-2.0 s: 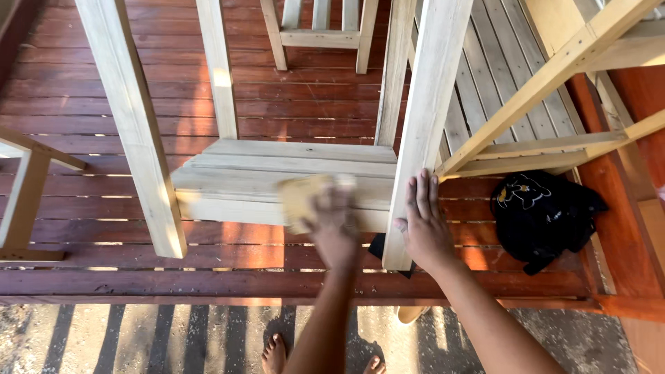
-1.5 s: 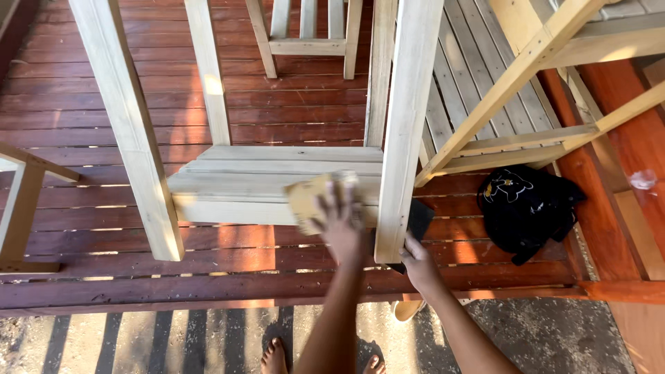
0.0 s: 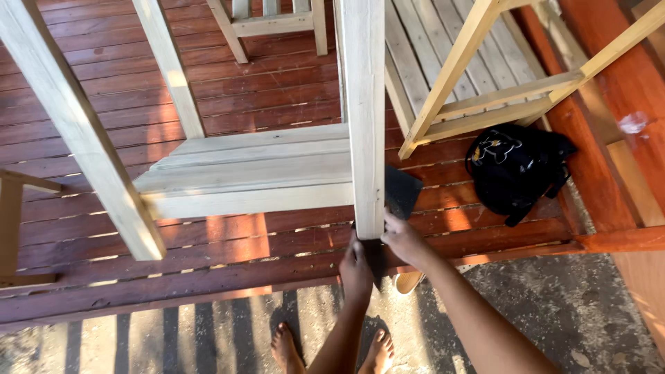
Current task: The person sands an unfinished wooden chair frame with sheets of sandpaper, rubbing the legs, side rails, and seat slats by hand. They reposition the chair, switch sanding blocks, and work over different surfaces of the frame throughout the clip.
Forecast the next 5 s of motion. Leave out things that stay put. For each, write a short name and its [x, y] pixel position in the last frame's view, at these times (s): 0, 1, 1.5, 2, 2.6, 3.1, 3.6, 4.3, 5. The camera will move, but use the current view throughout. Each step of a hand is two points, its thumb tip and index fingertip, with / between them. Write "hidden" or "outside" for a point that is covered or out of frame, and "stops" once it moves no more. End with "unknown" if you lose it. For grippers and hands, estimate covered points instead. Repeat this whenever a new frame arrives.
tan-backed gray sandpaper sheet: [375, 259] [387, 230] [398, 224] [401, 219] [406, 227] [410, 207] [407, 216] [405, 207] [369, 269]
left hand: [363, 241]/[366, 240] [316, 164]/[315, 170] [317, 163]/[317, 166] [320, 164]/[319, 167] stops
right hand: [381, 234]/[387, 207] [383, 224]/[376, 223] [388, 219]/[384, 218] [390, 219]/[385, 233] [397, 221]/[397, 234] [399, 216]/[395, 235] [395, 219]/[402, 221] [391, 216]/[391, 230] [367, 249]/[374, 242]

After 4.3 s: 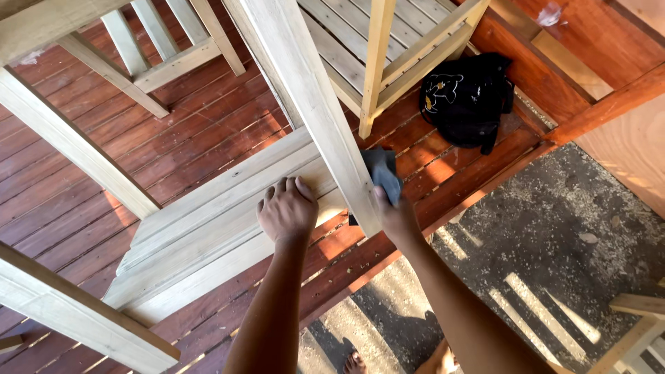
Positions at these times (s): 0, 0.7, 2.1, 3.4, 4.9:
tan-backed gray sandpaper sheet: [387, 183] [382, 256] [382, 182] [384, 213] [383, 196]
right hand: [378, 198]/[384, 210] [371, 239]/[375, 229] [385, 193]/[394, 167] [374, 226]/[387, 201] [378, 215]/[385, 189]

